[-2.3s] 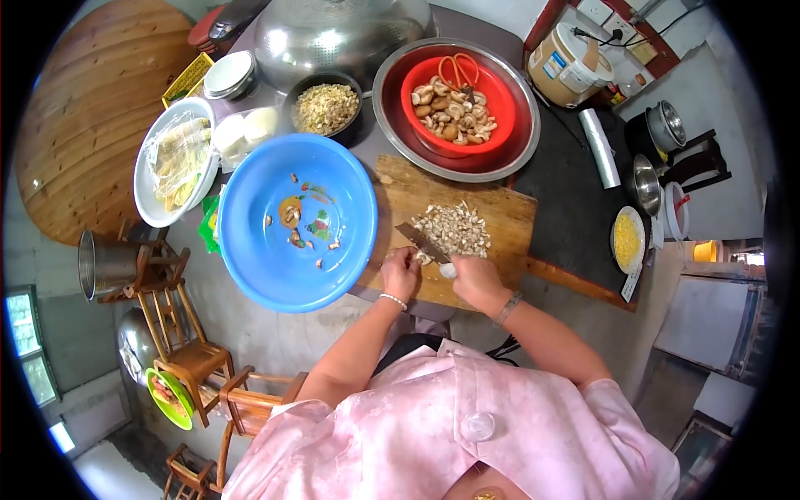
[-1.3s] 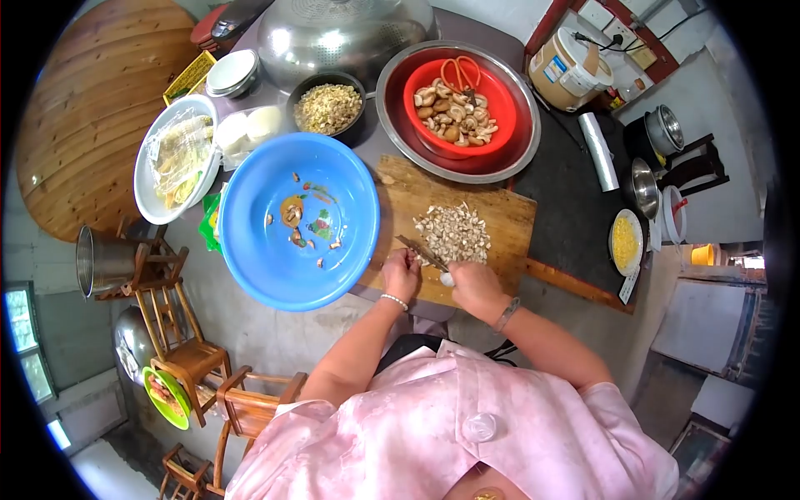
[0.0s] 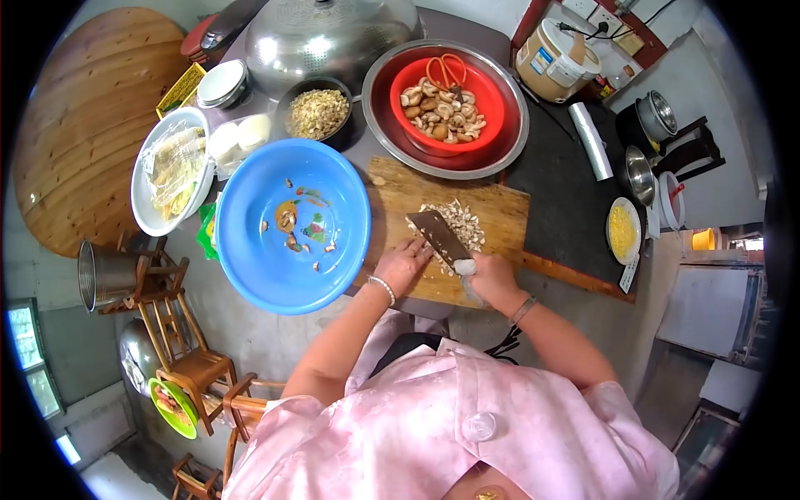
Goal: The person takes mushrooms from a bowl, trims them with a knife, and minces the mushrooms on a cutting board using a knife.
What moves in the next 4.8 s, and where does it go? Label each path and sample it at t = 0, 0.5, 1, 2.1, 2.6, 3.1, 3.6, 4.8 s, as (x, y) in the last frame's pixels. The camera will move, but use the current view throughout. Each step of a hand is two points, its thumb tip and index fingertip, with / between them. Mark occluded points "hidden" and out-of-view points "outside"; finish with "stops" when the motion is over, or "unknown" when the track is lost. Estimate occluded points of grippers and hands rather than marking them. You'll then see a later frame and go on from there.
cleaver with pale handle: (442, 239) (423, 245) (422, 245) (419, 248) (419, 253) (416, 255) (420, 247) (431, 244)
left hand: (418, 260)/(427, 248) (414, 261)/(412, 257) (418, 260)/(409, 254) (414, 256)/(409, 258) (414, 257)/(410, 258) (409, 263)/(406, 262) (421, 265)/(418, 264) (415, 260)/(411, 261)
right hand: (469, 273)/(468, 264) (453, 277)/(451, 270) (452, 275)/(449, 267) (452, 276)/(448, 268) (452, 283)/(447, 275) (451, 283)/(447, 275) (453, 276)/(449, 269) (462, 278)/(458, 269)

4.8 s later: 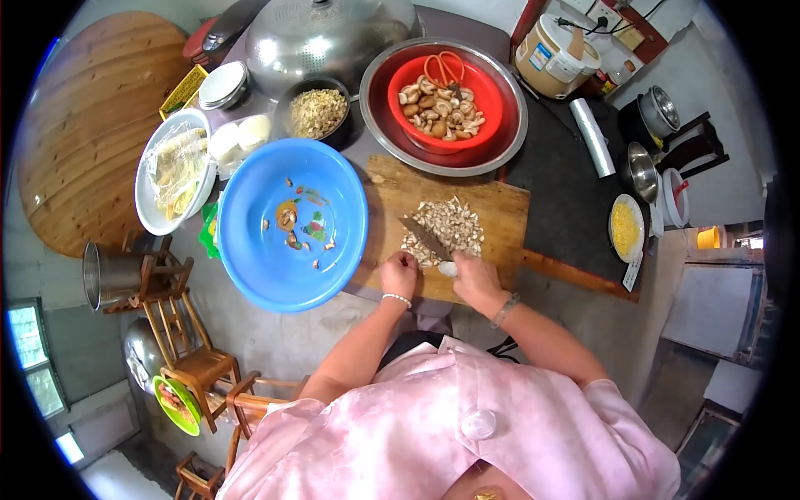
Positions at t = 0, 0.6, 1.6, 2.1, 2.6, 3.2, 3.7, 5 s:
cleaver with pale handle: (429, 241) (421, 247) (418, 255) (423, 246) (424, 244) (436, 230) (430, 234) (428, 237)
left hand: (413, 258)/(410, 258) (413, 255)/(410, 259) (411, 255)/(411, 258) (408, 259)/(405, 254) (419, 266)/(410, 249) (425, 245)/(423, 236) (430, 245)/(426, 243) (410, 286)/(398, 247)
right hand: (460, 275)/(456, 266) (452, 278)/(449, 270) (450, 282)/(447, 274) (457, 279)/(453, 269) (457, 273)/(453, 265) (463, 262)/(461, 254) (456, 262)/(455, 252) (462, 254)/(458, 247)

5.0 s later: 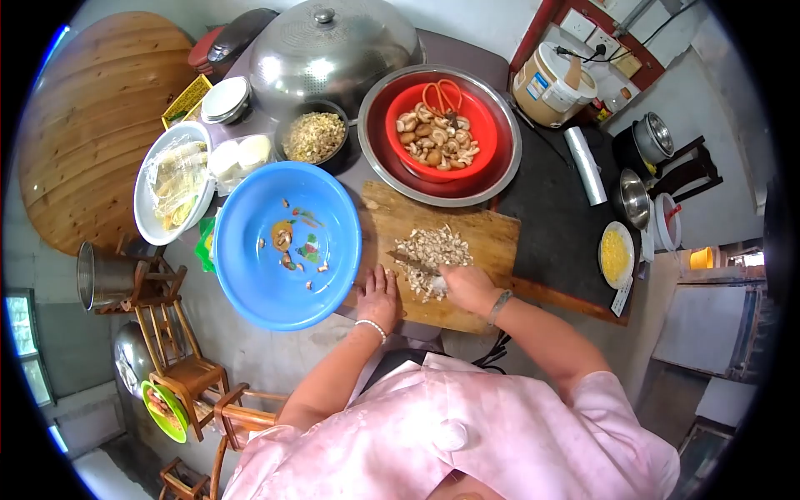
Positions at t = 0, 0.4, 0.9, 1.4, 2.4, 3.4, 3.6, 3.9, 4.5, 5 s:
cleaver with pale handle: (419, 265) (419, 269) (421, 272) (427, 288) (428, 281) (431, 244) (430, 256) stops
pile of chopped mushrooms: (432, 256) (432, 256) (432, 256) (432, 256) (432, 256) (432, 256) (432, 256) (432, 256) (430, 272) (431, 266)
left hand: (400, 310)/(389, 272) (402, 314)/(389, 272) (401, 312)/(388, 271) (398, 314)/(374, 278) stops
right hand: (451, 283)/(447, 275) (451, 288)/(450, 282) (452, 292)/(451, 286) (463, 299)/(459, 294) (467, 294)/(464, 288) (465, 262)/(464, 257) (467, 271)/(465, 267) (470, 270)/(468, 266) (476, 269)/(471, 262) (471, 275)/(469, 269)

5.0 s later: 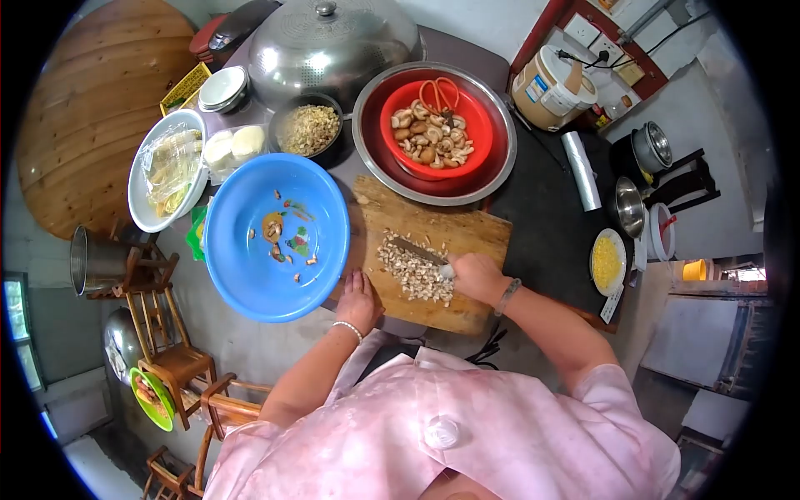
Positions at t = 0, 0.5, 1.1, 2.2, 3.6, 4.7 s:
cleaver with pale handle: (421, 252) (415, 266) (415, 276) (426, 262) (419, 263) (438, 254)
left hand: (382, 309)/(362, 274) (381, 309)/(362, 272) (379, 309)/(362, 272) (376, 303)/(362, 272) (381, 283)/(380, 277) (397, 264)/(393, 235)
right hand: (459, 275)/(457, 269) (453, 284)/(451, 277) (451, 296)/(449, 290) (466, 284)/(462, 277) (451, 288)/(450, 282) (464, 282)/(463, 275)

